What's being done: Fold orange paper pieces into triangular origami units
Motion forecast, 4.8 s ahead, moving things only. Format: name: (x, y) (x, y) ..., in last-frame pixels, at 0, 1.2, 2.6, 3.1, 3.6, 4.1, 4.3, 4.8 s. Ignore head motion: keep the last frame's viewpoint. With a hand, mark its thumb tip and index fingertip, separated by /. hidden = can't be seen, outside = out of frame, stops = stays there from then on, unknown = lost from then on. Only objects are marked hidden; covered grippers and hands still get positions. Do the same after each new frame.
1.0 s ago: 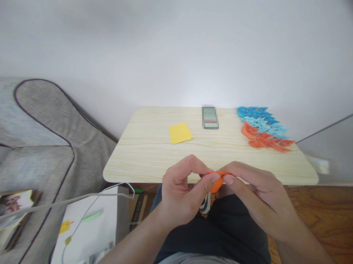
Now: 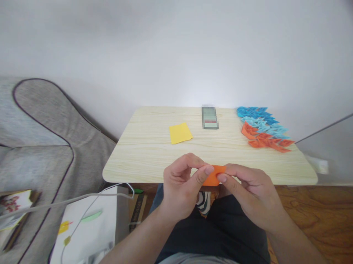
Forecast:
folded orange paper: (214, 175) (218, 156) (210, 164) (210, 166) (209, 165) stops
left hand: (212, 170)/(208, 173) (213, 161)/(215, 158) (205, 174)/(210, 173) (204, 176)/(210, 175) (203, 175)/(209, 175) (203, 176)/(210, 175) (203, 176)/(209, 176) (205, 176)/(212, 173)
right hand: (219, 179)/(218, 184) (220, 167)/(215, 167) (217, 177)/(214, 174) (222, 178)/(217, 173) (219, 171)/(217, 169) (214, 167)/(215, 167) stops

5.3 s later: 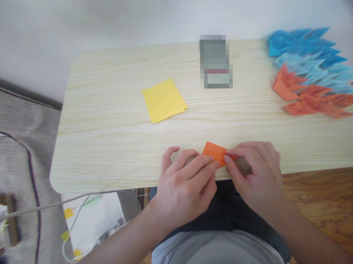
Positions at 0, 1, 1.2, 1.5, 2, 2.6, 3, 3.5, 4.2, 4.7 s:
folded orange paper: (215, 153) (217, 151) (217, 151) (217, 151) (218, 153) (218, 159) (220, 164) (222, 160) stops
left hand: (213, 172)/(223, 168) (219, 167)/(223, 164) (219, 168)/(225, 161) (219, 167)/(226, 160) (221, 168)/(226, 161) (227, 186)/(228, 166) (213, 185)/(222, 179) (216, 170)/(215, 172) (212, 169)/(211, 172) (211, 167)/(209, 170)
right hand: (227, 159)/(229, 156) (231, 163)/(231, 158) (232, 161)/(230, 158) (232, 161)/(230, 158) (238, 156)/(243, 158) (232, 160)/(230, 158) (229, 165)/(227, 161) (229, 173)/(230, 170) (228, 171)/(228, 172) (225, 172)/(223, 167)

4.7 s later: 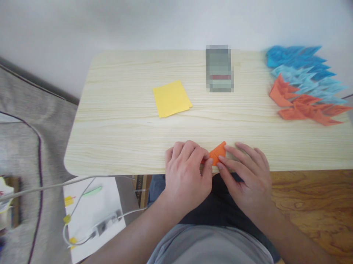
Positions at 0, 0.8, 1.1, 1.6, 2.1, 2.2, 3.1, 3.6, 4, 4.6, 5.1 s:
folded orange paper: (218, 153) (218, 153) (217, 154) (210, 152) (212, 166) (210, 167) (212, 167) (213, 167) (214, 167) (212, 167) (217, 163)
left hand: (209, 160)/(207, 162) (210, 158)/(206, 161) (209, 158)/(207, 160) (211, 173)/(212, 168) (204, 175)/(208, 170) (205, 175)/(206, 175) (206, 172)/(207, 174) (201, 171)/(211, 171) (197, 173)/(210, 176) (197, 179)/(207, 179) (213, 181)/(224, 182)
right hand: (222, 165)/(221, 160) (221, 166)/(220, 162) (221, 165)/(220, 162) (221, 158)/(216, 157) (217, 158)/(210, 162) (217, 162)/(212, 163) (224, 174)/(218, 169) (224, 169)/(220, 168) (227, 169)/(221, 167) (231, 168)/(224, 169) (223, 173)/(212, 168)

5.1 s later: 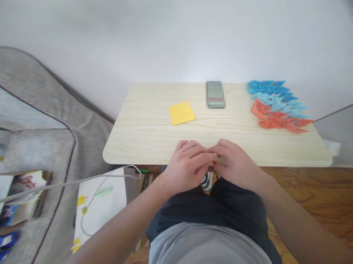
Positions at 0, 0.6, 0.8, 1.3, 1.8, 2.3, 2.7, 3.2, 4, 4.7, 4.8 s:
folded orange paper: (212, 154) (216, 146) (213, 146) (213, 147) (213, 147) (213, 146) (214, 147) (214, 147) stops
left hand: (208, 162)/(216, 162) (205, 149)/(210, 148) (206, 150)/(210, 149) (207, 152)/(207, 153) (210, 151)/(206, 153) (209, 151)/(207, 152) (209, 151)/(206, 152) (209, 151)/(206, 152) (207, 151)/(204, 152) (198, 159)/(205, 157) (200, 160)/(205, 157)
right hand: (217, 161)/(208, 157) (218, 152)/(215, 144) (221, 152)/(217, 151) (222, 152)/(221, 152) (220, 149)/(223, 151) (220, 147)/(225, 150) (226, 146)/(228, 149) stops

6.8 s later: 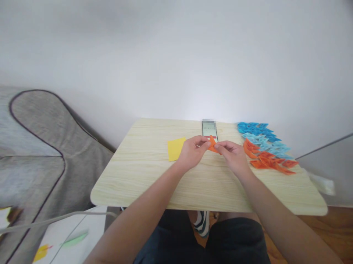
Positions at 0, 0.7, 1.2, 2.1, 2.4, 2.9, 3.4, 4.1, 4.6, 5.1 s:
left hand: (210, 144)/(211, 145) (207, 142)/(208, 141) (208, 142)/(208, 143) (208, 141)/(206, 142) (208, 141)/(206, 142) (207, 141)/(205, 142) (207, 142)/(206, 142) (201, 141)/(206, 136) (205, 134)/(210, 133) (206, 137)/(210, 133)
right hand: (216, 145)/(214, 147) (212, 140)/(211, 138) (213, 141)/(213, 138) (212, 142)/(212, 139) (212, 142)/(212, 139) (213, 142)/(211, 140) (212, 142)/(212, 141) (209, 145)/(206, 142) (206, 148)/(204, 142) (205, 155)/(202, 145)

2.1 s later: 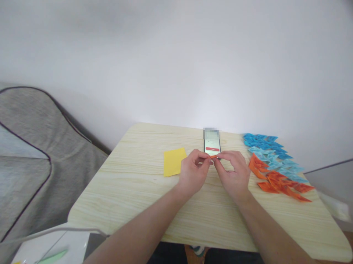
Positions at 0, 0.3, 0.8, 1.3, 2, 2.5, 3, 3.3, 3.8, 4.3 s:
left hand: (212, 159)/(209, 159) (212, 159)/(209, 159) (211, 158)/(208, 159) (210, 159)/(209, 159) (204, 158)/(210, 153) (209, 152)/(214, 151) (210, 156)/(215, 150) (209, 155)/(213, 151) (208, 154)/(212, 158) (210, 154)/(209, 155)
right hand: (216, 159)/(217, 157) (216, 159)/(217, 157) (217, 159)/(216, 158) (217, 160)/(216, 159) (213, 162)/(209, 159) (208, 167)/(206, 159) (207, 177)/(205, 163) (215, 163)/(214, 160) (217, 161)/(218, 155) (213, 165)/(213, 153)

